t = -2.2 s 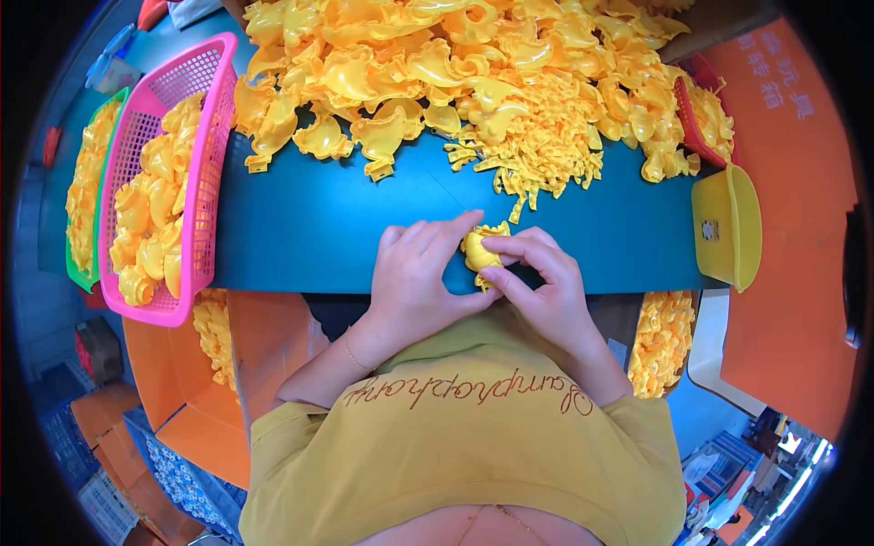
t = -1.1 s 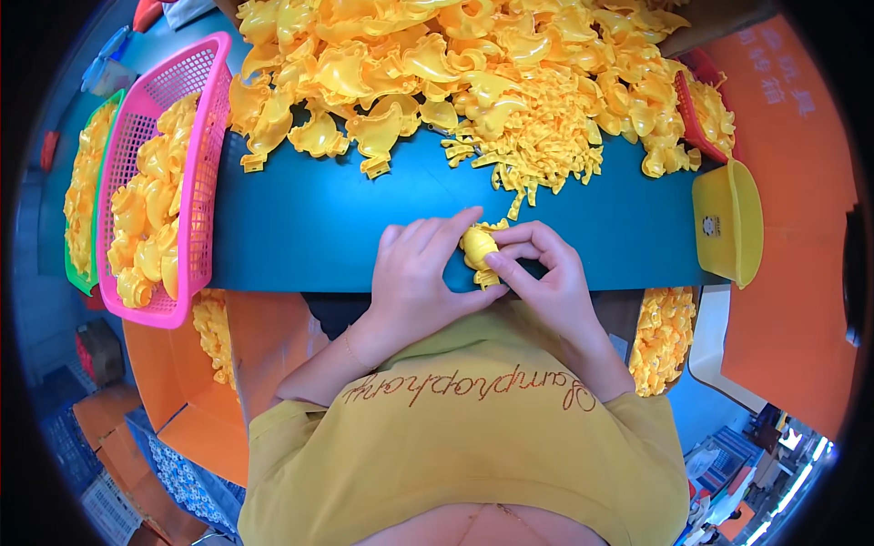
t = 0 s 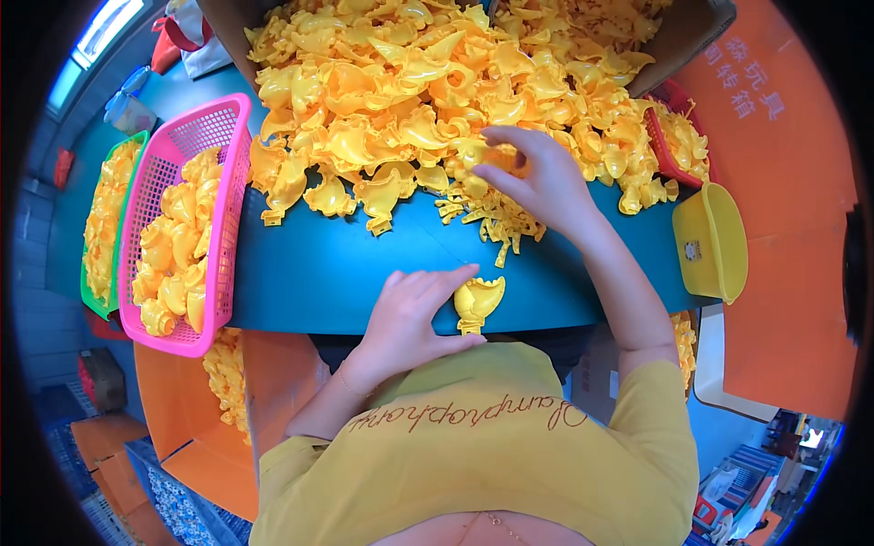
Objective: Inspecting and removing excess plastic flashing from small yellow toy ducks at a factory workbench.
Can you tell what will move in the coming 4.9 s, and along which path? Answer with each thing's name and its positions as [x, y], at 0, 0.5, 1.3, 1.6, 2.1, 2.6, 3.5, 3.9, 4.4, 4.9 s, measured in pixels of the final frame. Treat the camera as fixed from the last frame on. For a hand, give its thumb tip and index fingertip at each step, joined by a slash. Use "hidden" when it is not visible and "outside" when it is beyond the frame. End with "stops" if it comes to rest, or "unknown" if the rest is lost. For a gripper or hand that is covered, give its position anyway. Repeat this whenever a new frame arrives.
yellow toy half shell with metal pin: [478, 302] [478, 304] [473, 295] [480, 307] [480, 307] [488, 339] [471, 300] [479, 314] [485, 317] [492, 343]
small yellow ribbed belly piece: [466, 300] [466, 303] [462, 295] [468, 307] [467, 306] [474, 339] [455, 299] [464, 312] [468, 317] [477, 340]
yellow toy half shell: [474, 153] [476, 162] [433, 246] stops
yellow toy half shell: hidden hidden hidden hidden [542, 257] [524, 269] [398, 231] stops
left hand: [474, 341]/[475, 268] [476, 341]/[476, 272] [478, 333]/[467, 265] [480, 343]/[478, 277] [478, 345]/[478, 279] [477, 366]/[488, 307] [471, 343]/[464, 275] [475, 352]/[475, 288] [481, 354]/[481, 293] [486, 375]/[495, 320]
right hand: [479, 176]/[488, 136] [472, 185]/[482, 148] [530, 120]/[515, 108] [530, 132]/[518, 120] [556, 279]/[547, 267] [535, 292]/[520, 275] [552, 124]/[535, 105] [572, 137]/[564, 125] [566, 119]/[564, 114] [501, 238]/[504, 230]

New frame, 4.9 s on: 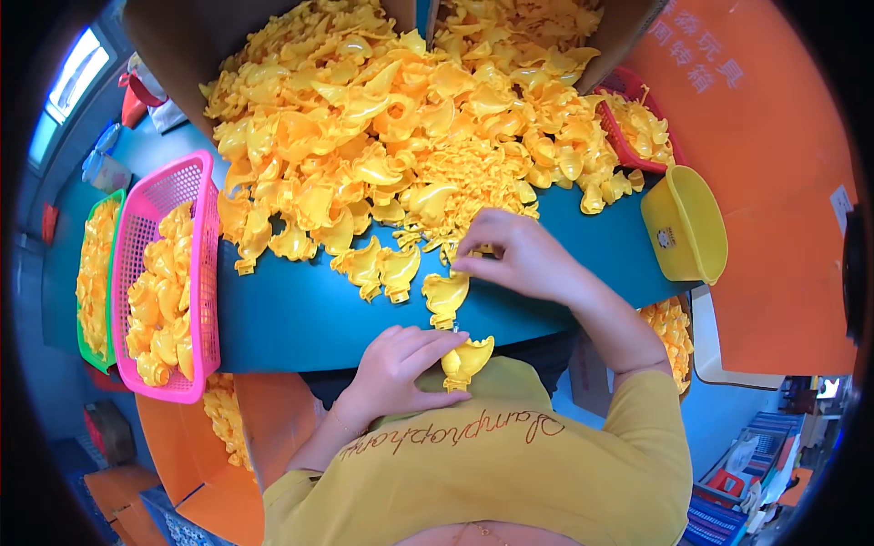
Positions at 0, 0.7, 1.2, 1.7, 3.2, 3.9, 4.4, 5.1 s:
yellow toy half shell with metal pin: [467, 362] [513, 354] [479, 323] [449, 331] stops
small yellow ribbed belly piece: [452, 360] [501, 352] [478, 317] [436, 338] [432, 341] [433, 340] [434, 337] [438, 334]
yellow toy half shell: [445, 296] [377, 275] stops
yellow toy half shell: hidden hidden hidden hidden [595, 56] [562, 235] [560, 246] [534, 311]
left hand: [467, 393]/[466, 339] [506, 389]/[515, 329] [489, 357]/[481, 294] [458, 372]/[436, 321] [455, 367]/[427, 324] [454, 365]/[430, 321] [454, 362]/[428, 318] [457, 365]/[441, 303]
right hand: [462, 258]/[465, 249] [502, 90]/[510, 86] [511, 273]/[512, 266] [488, 283]/[499, 274] [604, 69]/[600, 38] [568, 271]/[570, 237] [566, 260]/[564, 243] [555, 337]/[533, 294]

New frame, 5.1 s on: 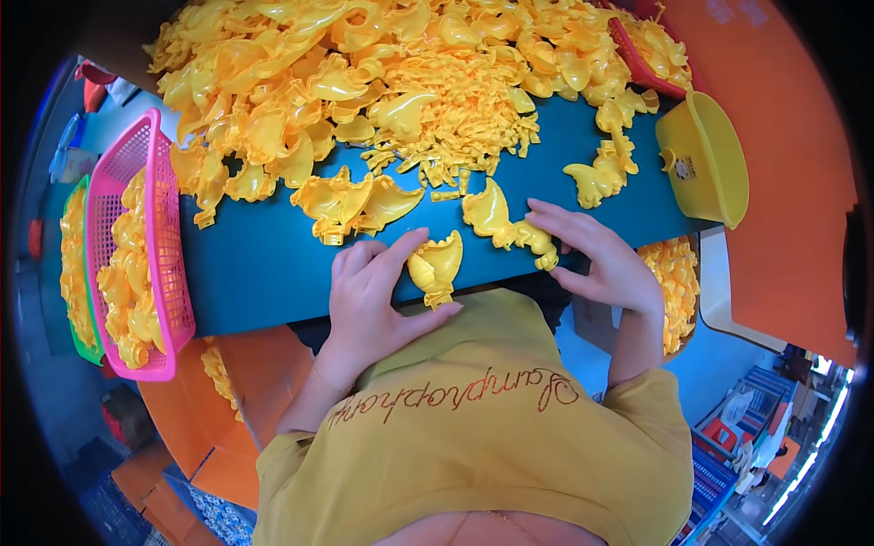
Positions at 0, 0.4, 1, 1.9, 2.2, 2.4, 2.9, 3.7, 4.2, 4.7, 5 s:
yellow toy half shell with metal pin: [437, 268] [435, 266] [437, 268] [441, 278] [439, 278] [439, 276] [445, 275] [446, 275] [444, 291] [462, 315] [462, 315]
small yellow ribbed belly piece: [422, 270] [420, 268] [419, 269] [434, 276] [434, 275] [434, 273] [439, 273] [440, 273] hidden hidden hidden
yellow toy half shell: [534, 242] [519, 277] [497, 283] [453, 277] [452, 276] [452, 274] [458, 272] [457, 272] [453, 280] [462, 296] [462, 296]
left hand: [446, 305]/[422, 235] [447, 306]/[423, 231] [441, 305]/[421, 232] [444, 312]/[436, 232] [448, 310]/[435, 229] [452, 310]/[434, 230] [465, 315]/[442, 232] [460, 314]/[441, 233] [467, 332]/[430, 254] [456, 345]/[447, 275] [457, 344]/[445, 275]
right hand: [558, 271]/[532, 221] [532, 307]/[514, 255] [512, 327]/[490, 257] [465, 311]/[446, 260] [469, 317]/[448, 253] [469, 313]/[447, 247] [482, 304]/[452, 244] [482, 307]/[455, 251] [458, 323]/[456, 258] [466, 344]/[461, 269] [467, 350]/[462, 274]

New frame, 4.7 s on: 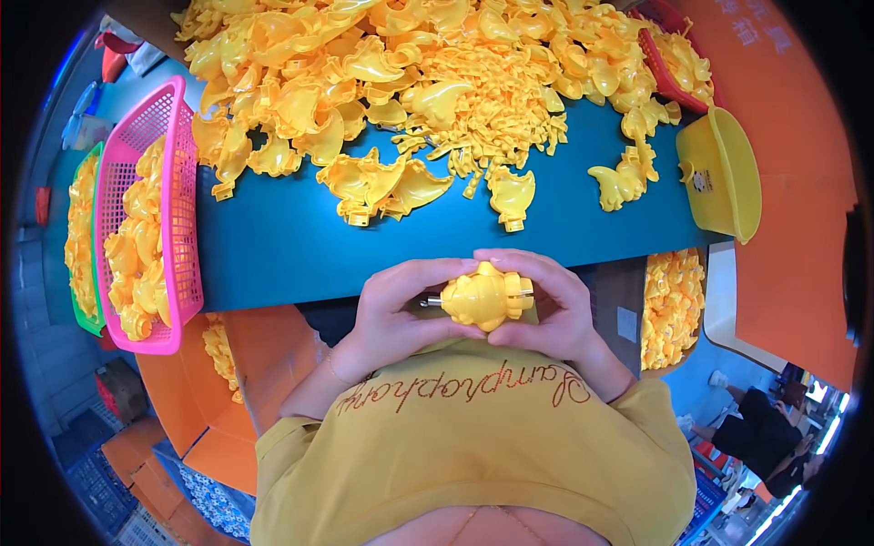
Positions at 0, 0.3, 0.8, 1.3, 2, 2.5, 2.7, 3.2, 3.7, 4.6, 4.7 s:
yellow toy half shell with metal pin: [483, 306] [484, 306] [488, 262] [438, 275] [441, 281] [436, 265] [437, 262] [442, 258] [446, 256] stops
yellow toy half shell: [485, 287] [486, 287] [499, 251] [448, 274] [447, 277] [528, 274] [578, 206] [572, 203] [520, 265] [491, 221] [505, 220]
left hand: [474, 336]/[471, 265] [475, 334]/[470, 264] [478, 309]/[429, 207] [446, 304]/[449, 223] [437, 314]/[449, 224] [439, 301]/[431, 218] [441, 300]/[434, 216] [445, 298]/[437, 213] [446, 297]/[438, 210] stops
right hand: [484, 335]/[487, 259] [485, 341]/[487, 264] [467, 292]/[516, 250] [460, 313]/[447, 240] [462, 312]/[431, 245] [526, 307]/[516, 232] [565, 239]/[576, 166] [559, 244]/[579, 181] [523, 309]/[530, 235] [487, 281]/[495, 226] [464, 298]/[475, 263]

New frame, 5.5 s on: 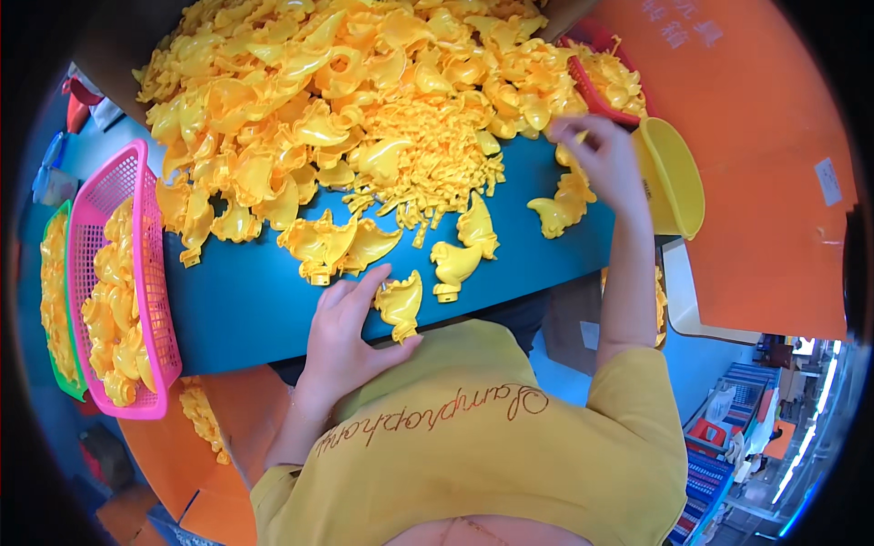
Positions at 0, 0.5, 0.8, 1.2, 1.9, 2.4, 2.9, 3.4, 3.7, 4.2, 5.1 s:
yellow toy half shell: [455, 266] [453, 265] [448, 265] [448, 257] [448, 257] [448, 257] [448, 257] [448, 257] [448, 257] [448, 257] [405, 303]
small yellow ribbed belly piece: hidden hidden hidden hidden [496, 294] [416, 306] [413, 301] [408, 302] [401, 302] [396, 302] hidden
right hand: [559, 136]/[563, 126] [456, 304]/[455, 241] [463, 292]/[460, 243] [501, 153]/[501, 142] [506, 311]/[490, 296] [418, 317]/[411, 290] [421, 317]/[415, 290] [416, 322]/[410, 290] [401, 321]/[409, 300] [468, 282]/[470, 231] [427, 349]/[407, 284]

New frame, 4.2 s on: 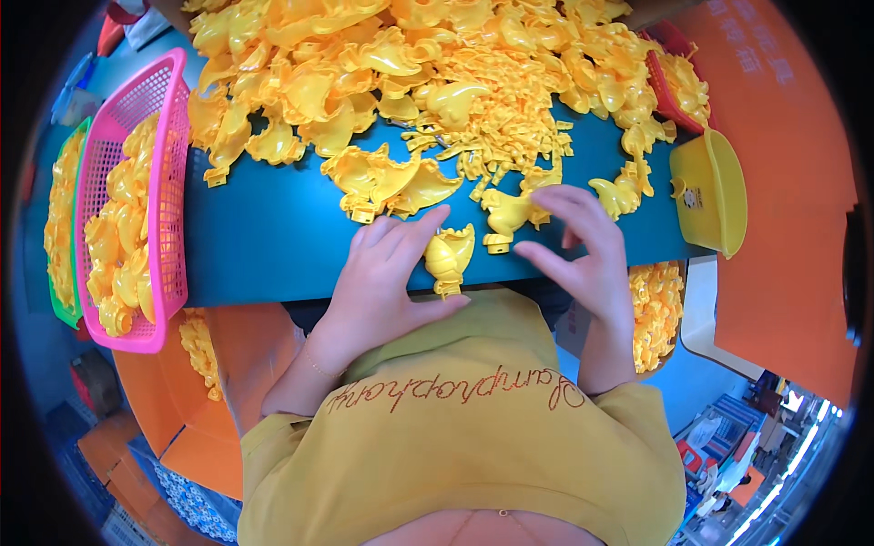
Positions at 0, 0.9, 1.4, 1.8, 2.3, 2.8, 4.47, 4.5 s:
yellow toy half shell with metal pin: [451, 257] [446, 262] [447, 263] [447, 263] [476, 266] [475, 273] hidden hidden
yellow toy half shell: [507, 216] [455, 259] [455, 259] [454, 259] [481, 254] [483, 262] hidden hidden
left hand: [451, 300]/[447, 210] [450, 297]/[450, 208] [454, 297]/[452, 209] [458, 305]/[456, 212] [470, 307]/[467, 230] [462, 305]/[470, 239] [386, 225]/[381, 202] [383, 220]/[377, 201]
right hand: [519, 250]/[533, 197] [461, 312]/[457, 239] [465, 311]/[461, 241] [466, 313]/[456, 240] [482, 289]/[478, 235] [462, 308]/[462, 257] [523, 224]/[536, 195] [525, 224]/[538, 196]

